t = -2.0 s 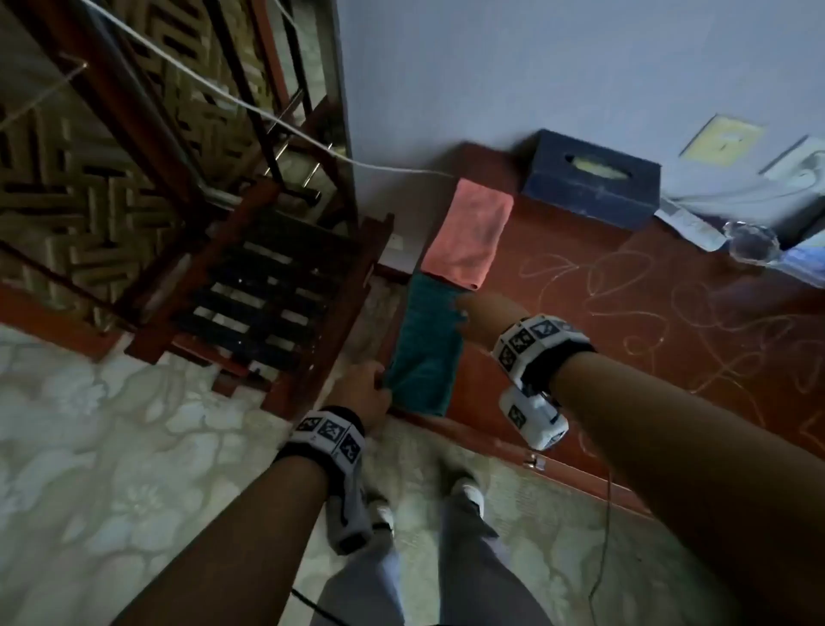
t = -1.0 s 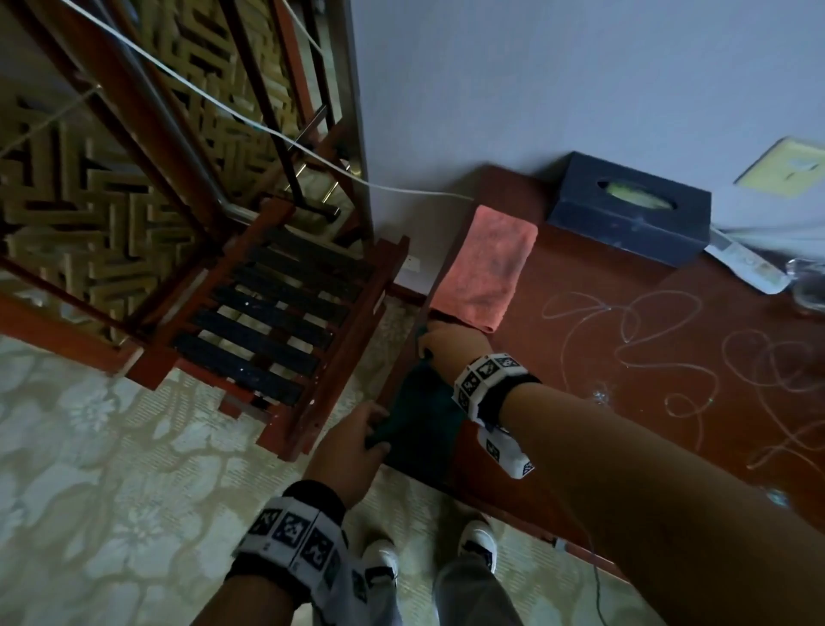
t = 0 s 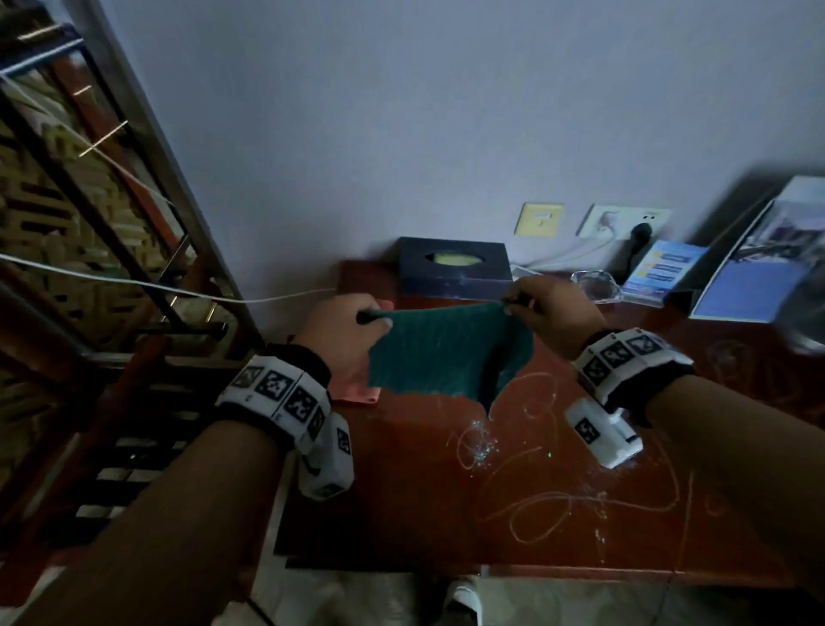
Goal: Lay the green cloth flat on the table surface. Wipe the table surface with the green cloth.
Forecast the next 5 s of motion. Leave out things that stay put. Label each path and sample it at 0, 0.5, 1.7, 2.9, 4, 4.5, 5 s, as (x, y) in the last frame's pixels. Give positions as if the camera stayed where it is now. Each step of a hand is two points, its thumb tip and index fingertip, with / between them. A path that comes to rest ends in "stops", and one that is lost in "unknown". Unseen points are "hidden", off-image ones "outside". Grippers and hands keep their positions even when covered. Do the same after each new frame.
green cloth: (451, 348) (484, 278) (462, 336) (452, 330) (447, 335) (455, 370) (452, 359)
left hand: (386, 321)/(382, 328) (427, 254)/(419, 254) (418, 379)/(419, 367) (423, 436)/(414, 399) (423, 435)/(414, 400) (409, 455)/(398, 423) (409, 454)/(397, 420)
right hand: (508, 308)/(506, 301) (540, 257)/(548, 254) (515, 360)/(513, 365) (419, 344)/(432, 317) (405, 354)/(420, 327) (411, 396)/(423, 364) (405, 381)/(418, 351)

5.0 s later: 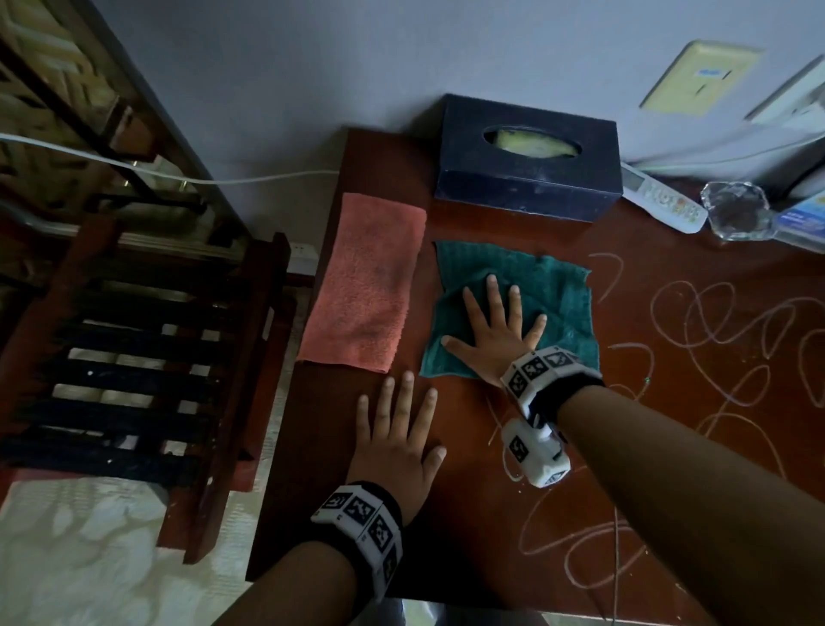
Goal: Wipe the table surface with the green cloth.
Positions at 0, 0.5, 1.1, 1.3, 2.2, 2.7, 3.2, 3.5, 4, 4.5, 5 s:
green cloth: (512, 312) (514, 307) (524, 367) (522, 385) (524, 364) (523, 442) (520, 440) (521, 436) (532, 490) (542, 516) (537, 512)
left hand: (438, 447)/(424, 393) (437, 449)/(419, 397) (447, 451)/(426, 387) (441, 442)/(428, 386) (442, 443)/(430, 388) (448, 447)/(430, 384) (445, 445)/(428, 384) (440, 440)/(428, 383) (437, 434)/(428, 383) (455, 457)/(430, 384) (461, 466)/(429, 384)
right hand: (440, 338)/(462, 291) (447, 340)/(462, 289) (454, 412)/(468, 352) (457, 430)/(469, 369) (454, 377)/(472, 329) (475, 478)/(484, 416) (451, 445)/(470, 394) (454, 439)/(471, 386) (462, 530)/(467, 468) (492, 566)/(495, 493) (469, 531)/(498, 465)

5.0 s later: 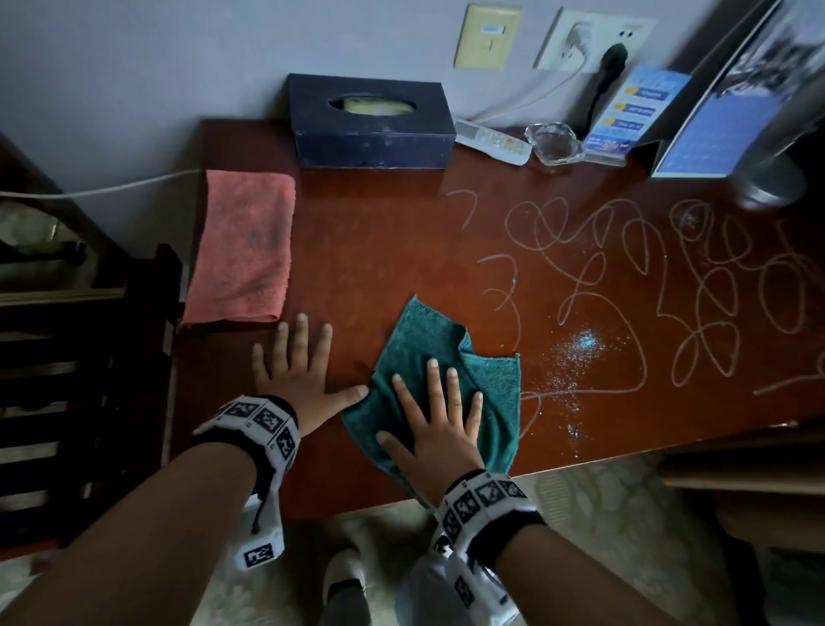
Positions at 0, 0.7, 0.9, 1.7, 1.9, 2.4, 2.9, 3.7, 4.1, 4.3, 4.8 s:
green cloth: (436, 398) (453, 408) (456, 412) (461, 416) (470, 414) (474, 402) (464, 354) (432, 263) (433, 220) (447, 217) (460, 218)
left hand: (367, 386)/(325, 325) (362, 382)/(324, 326) (363, 379)/(324, 326) (378, 365)/(352, 323) (378, 365)/(351, 322) (393, 318)/(375, 278) (399, 315)/(383, 279) (408, 317)/(381, 286) (411, 314)/(386, 277) (411, 315)/(386, 279) (408, 325)/(385, 279)
right hand: (379, 430)/(396, 371) (419, 461)/(405, 406) (434, 465)/(415, 409) (422, 446)/(431, 385) (435, 445)/(435, 387) (431, 431)/(436, 362) (423, 368)/(423, 317) (392, 282)/(401, 226) (397, 228)/(413, 185) (408, 216)/(434, 179) (428, 235)/(432, 196)

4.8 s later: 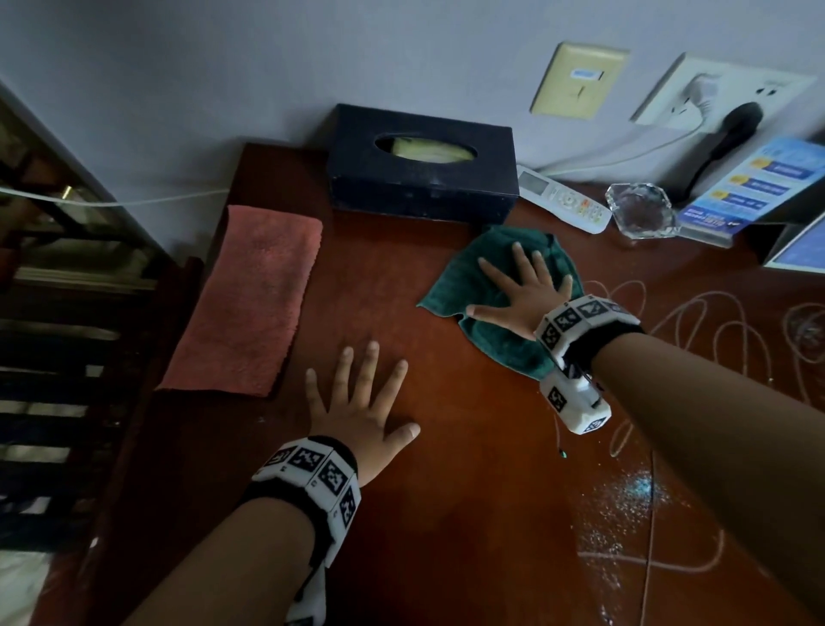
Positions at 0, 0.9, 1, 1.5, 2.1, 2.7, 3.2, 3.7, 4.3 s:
green cloth: (508, 294) (541, 333) (538, 351) (536, 420) (537, 407) (549, 475) (553, 564) (555, 562) (589, 568)
left hand: (419, 424)/(402, 361) (419, 425)/(403, 360) (418, 426)/(402, 360) (443, 473)/(425, 409) (446, 479)/(427, 421) (446, 478)/(427, 417) stops
right hand: (465, 310)/(479, 260) (479, 353)/(512, 302) (475, 373)/(509, 319) (480, 447)/(509, 384) (471, 440)/(497, 378) (503, 547)/(500, 463) outside/(493, 577) (499, 585)/(507, 507) (553, 610)/(557, 519)

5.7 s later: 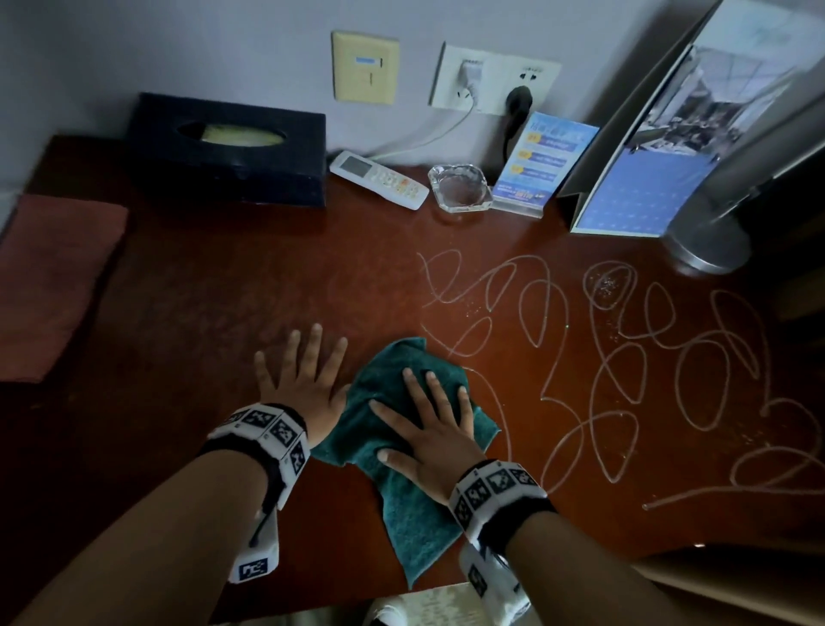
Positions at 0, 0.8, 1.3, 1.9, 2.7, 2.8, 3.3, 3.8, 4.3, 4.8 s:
green cloth: (406, 445) (409, 368) (398, 294) (437, 272) (454, 268) (459, 280) (461, 350) (463, 415) (490, 484) (490, 481)
right hand: (376, 448)/(370, 400) (366, 361)/(375, 319) (355, 282)/(379, 250) (414, 244)/(453, 225) (409, 274)/(434, 237) (410, 289)/(437, 249) (416, 359)/(447, 311) (420, 433)/(445, 369) (465, 533)/(453, 451) (441, 495)/(446, 443)

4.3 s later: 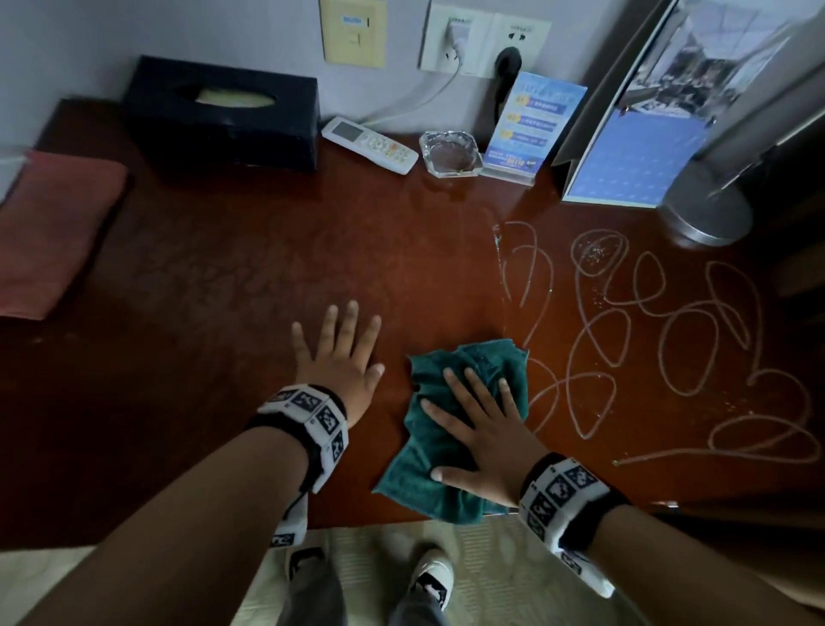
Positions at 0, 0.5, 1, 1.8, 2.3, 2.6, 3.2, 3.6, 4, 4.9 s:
green cloth: (456, 428) (460, 428) (502, 426) (506, 407) (509, 359) (507, 336) (493, 275) (505, 242) (507, 241) (534, 235)
left hand: (379, 359)/(372, 314) (391, 369)/(382, 328) (392, 367)/(382, 328) (396, 365)/(385, 325) (418, 303)/(407, 272) (436, 302)/(423, 266) (439, 302)/(423, 266) (438, 304)/(424, 267) (445, 293)/(424, 266) (439, 306)/(424, 267)
right hand: (430, 472)/(423, 397) (410, 438)/(420, 394) (480, 468)/(463, 410) (474, 432)/(470, 380) (483, 379)/(471, 336) (483, 353)/(468, 313) (459, 276)/(461, 242) (472, 225)/(505, 209) (478, 249)/(481, 209) (489, 232)/(508, 200)

